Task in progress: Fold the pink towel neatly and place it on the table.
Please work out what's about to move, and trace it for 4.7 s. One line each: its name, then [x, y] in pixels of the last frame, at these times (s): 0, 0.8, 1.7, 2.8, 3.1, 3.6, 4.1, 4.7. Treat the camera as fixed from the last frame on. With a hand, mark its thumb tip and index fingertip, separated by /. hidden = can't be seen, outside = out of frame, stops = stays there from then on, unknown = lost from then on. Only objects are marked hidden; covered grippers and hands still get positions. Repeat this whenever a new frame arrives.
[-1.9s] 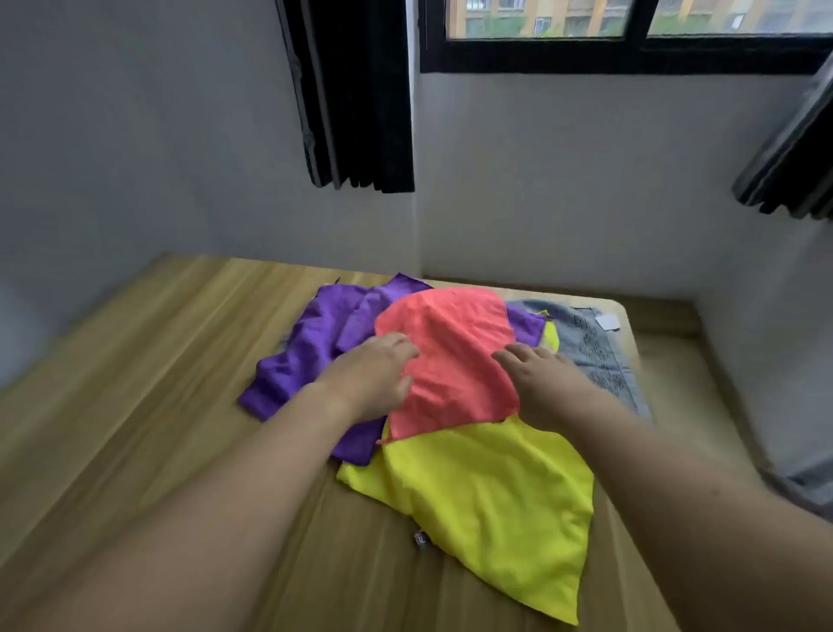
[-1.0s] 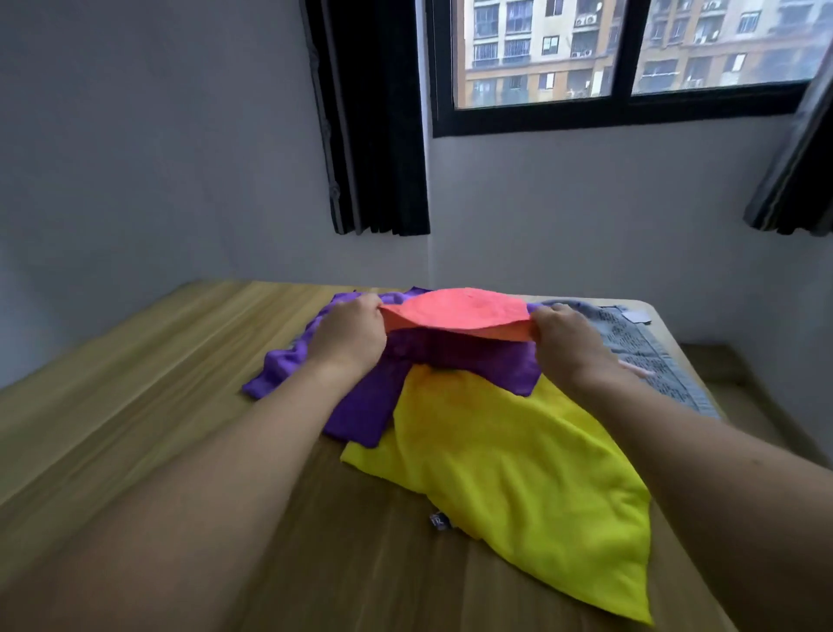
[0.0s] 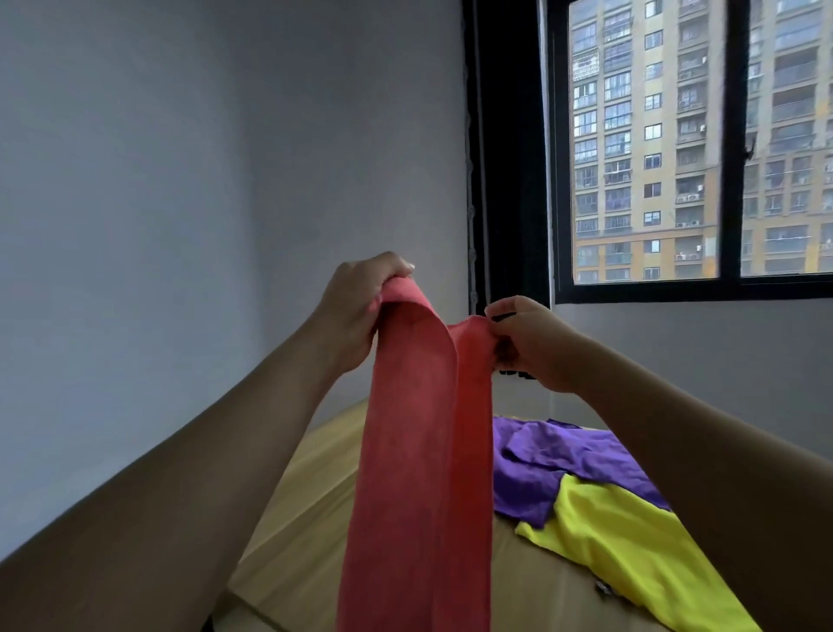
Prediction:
pink towel: [423, 469] [421, 487] [470, 499] [480, 485] [470, 436] [493, 472] outside outside
left hand: [411, 269]/[407, 286] [435, 334]/[436, 326] [512, 367]/[492, 368] [431, 337]/[437, 337] [419, 317]/[427, 318] [447, 401]/[449, 412] outside [463, 594]/[465, 587]
right hand: [483, 329]/[480, 315] [466, 348]/[462, 361] [553, 354]/[555, 353] [520, 357]/[524, 353] [511, 324]/[508, 324] [542, 397]/[546, 396] outside [542, 595]/[540, 588]

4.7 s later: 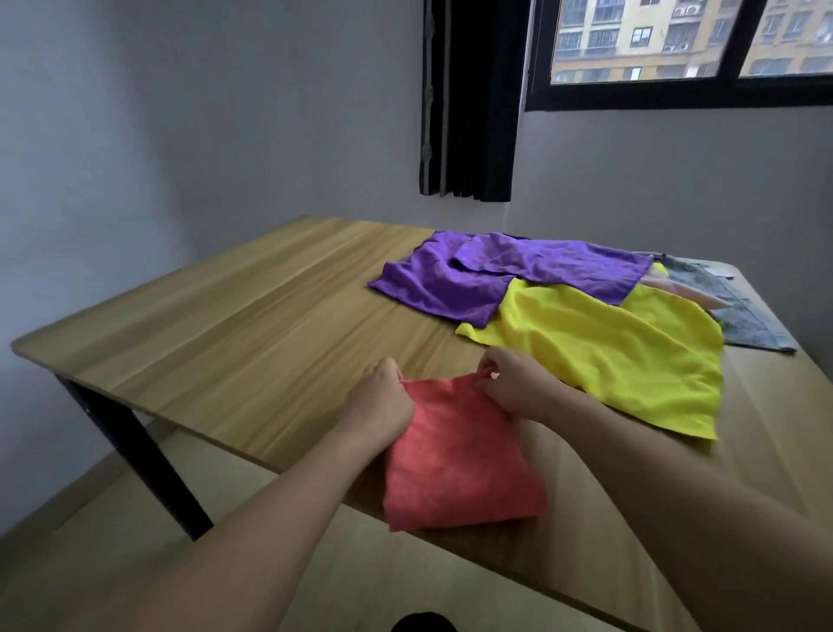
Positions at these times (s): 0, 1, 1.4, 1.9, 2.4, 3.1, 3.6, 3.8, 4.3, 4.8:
pink towel: [459, 456] [456, 457] [439, 379] [457, 426] [471, 427] [465, 418] [470, 414] [430, 402] [287, 380] [270, 393]
left hand: [395, 384]/[398, 379] [405, 376]/[411, 377] [401, 291]/[402, 299] [416, 472]/[418, 463] [417, 389]/[408, 404] [406, 395]/[411, 378] [469, 411]/[451, 392] [416, 396]/[417, 376] [283, 375]/[285, 359] [245, 384]/[255, 367]
right hand: [479, 381]/[478, 375] [474, 402]/[460, 374] [478, 316]/[466, 310] [524, 451]/[513, 440] [506, 398]/[512, 403] [499, 382]/[493, 378] [504, 394]/[487, 379] [468, 386]/[460, 377] [323, 367]/[326, 370] [316, 376]/[320, 369]

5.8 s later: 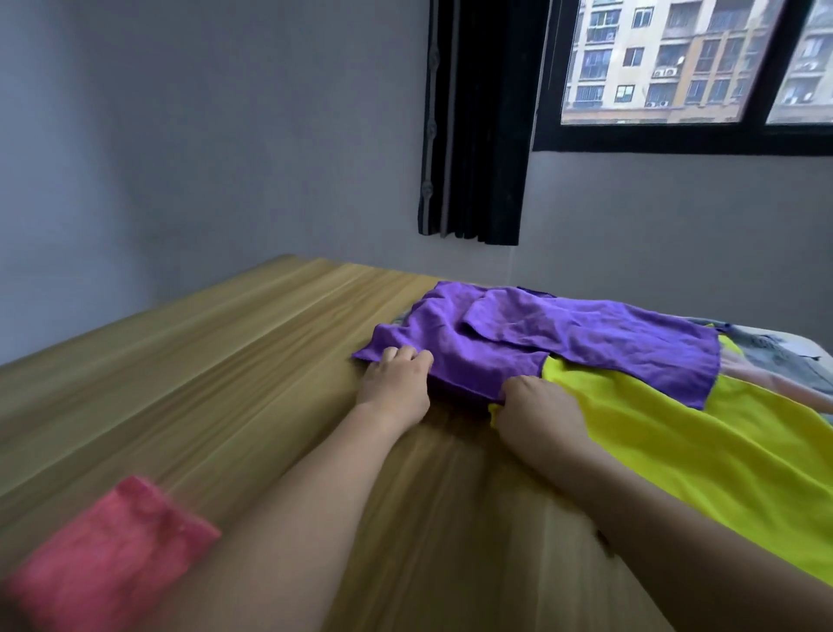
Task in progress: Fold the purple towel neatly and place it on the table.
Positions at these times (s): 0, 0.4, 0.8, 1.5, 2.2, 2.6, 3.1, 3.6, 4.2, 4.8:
purple towel: [449, 349] [539, 298] [669, 380] hidden hidden hidden hidden hidden outside outside
left hand: [410, 376]/[423, 364] [477, 221]/[485, 227] [519, 292]/[501, 330] unknown
right hand: [500, 399]/[505, 395] [612, 304]/[599, 309] outside unknown

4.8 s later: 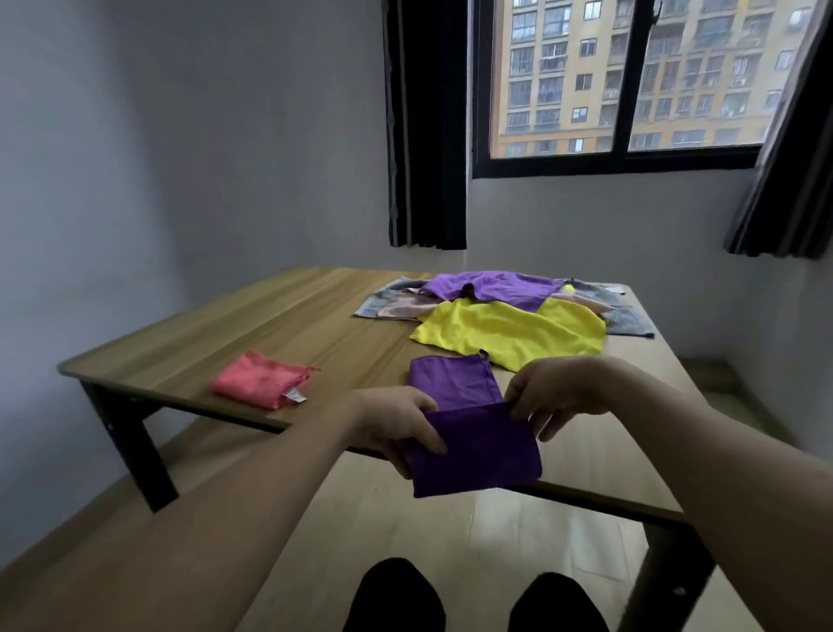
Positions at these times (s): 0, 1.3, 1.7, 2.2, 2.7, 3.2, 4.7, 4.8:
purple towel: [469, 430] [462, 400] [461, 401] [463, 402] [467, 398] [459, 293] [461, 374] [465, 375]
left hand: [440, 454]/[447, 440] [429, 355]/[429, 356] [428, 354]/[431, 359] [424, 363]/[428, 364] [424, 367]/[416, 363] [427, 267]/[438, 253] [421, 355]/[422, 370] [420, 357]/[419, 372]
right hand: [519, 418]/[505, 416] [479, 364]/[476, 358] [469, 367]/[469, 358] [465, 366]/[469, 363] [482, 360]/[479, 352] [492, 289]/[490, 266] [484, 373]/[490, 374] [480, 365]/[491, 371]

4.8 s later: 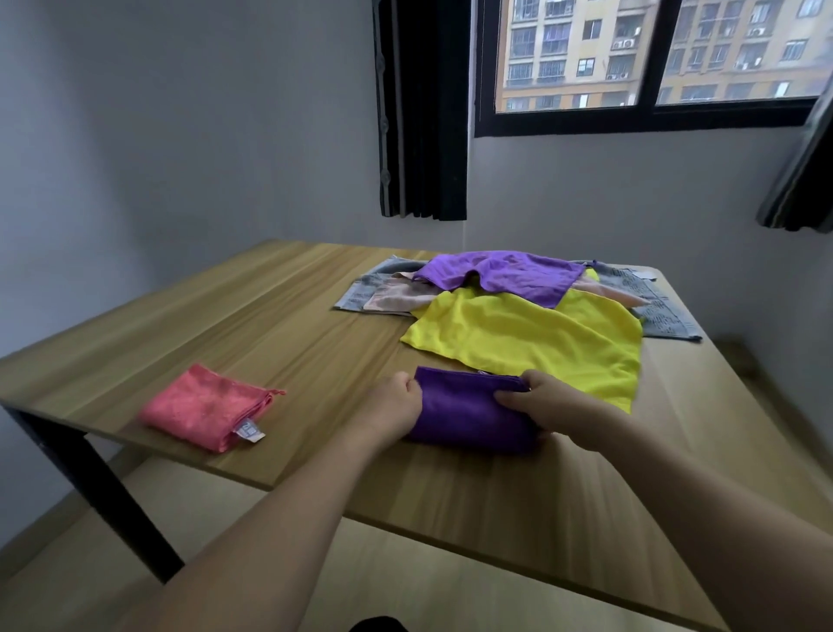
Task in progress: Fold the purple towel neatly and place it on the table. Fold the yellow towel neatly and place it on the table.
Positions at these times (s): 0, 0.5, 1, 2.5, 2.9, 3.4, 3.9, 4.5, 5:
purple towel: [472, 412] [480, 415] [373, 348] [270, 355] stops
yellow towel: [534, 335] [534, 335] [534, 335] [534, 335] [535, 324] [480, 255] [428, 366] [467, 424] [473, 422]
left hand: [413, 379]/[411, 400] [416, 392]/[400, 381] [318, 317]/[326, 329] [399, 281]/[394, 271] [424, 340]/[436, 332] [376, 194]/[385, 189] [404, 212]/[400, 227] [474, 299]/[473, 314] [475, 336]/[490, 327]
right hand: [491, 392]/[505, 399] [485, 398]/[509, 388] [393, 334]/[391, 332] [465, 297]/[474, 284] [462, 367]/[478, 343] [540, 259]/[534, 263] [484, 250]/[511, 259] [508, 354]/[508, 360] [503, 339]/[506, 344]

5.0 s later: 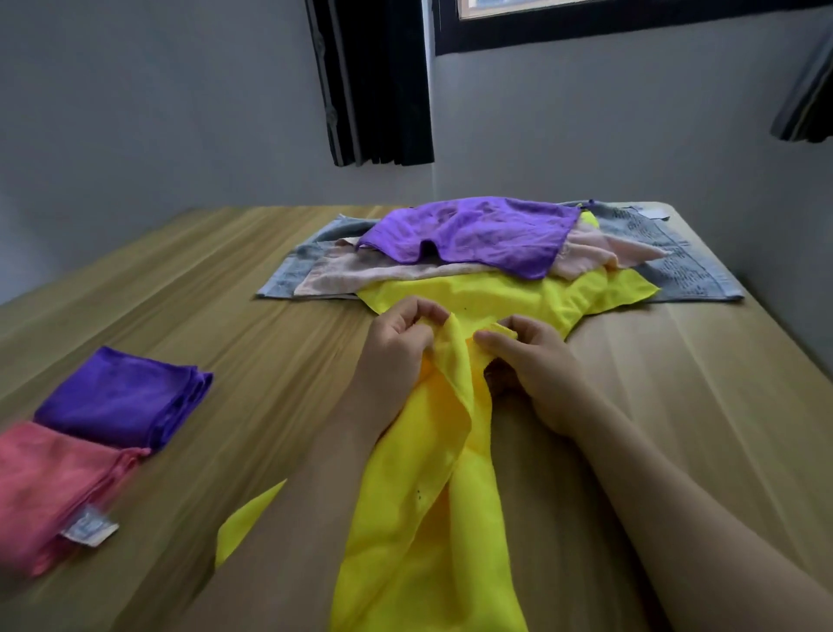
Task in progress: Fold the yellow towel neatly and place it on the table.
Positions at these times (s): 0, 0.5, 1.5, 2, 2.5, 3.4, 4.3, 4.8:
yellow towel: [429, 489] [427, 484] [417, 486] [419, 483] [419, 478] [299, 539] hidden hidden
left hand: [431, 338]/[452, 323] [416, 327]/[450, 301] [437, 305]/[426, 327] [418, 335]/[439, 329] [418, 324]/[425, 318] [285, 92]/[287, 99] unknown
right hand: [474, 334]/[479, 341] [477, 325]/[492, 335] [430, 367]/[454, 346] [462, 354]/[463, 339] [461, 351]/[468, 336] [440, 90]/[410, 34] unknown

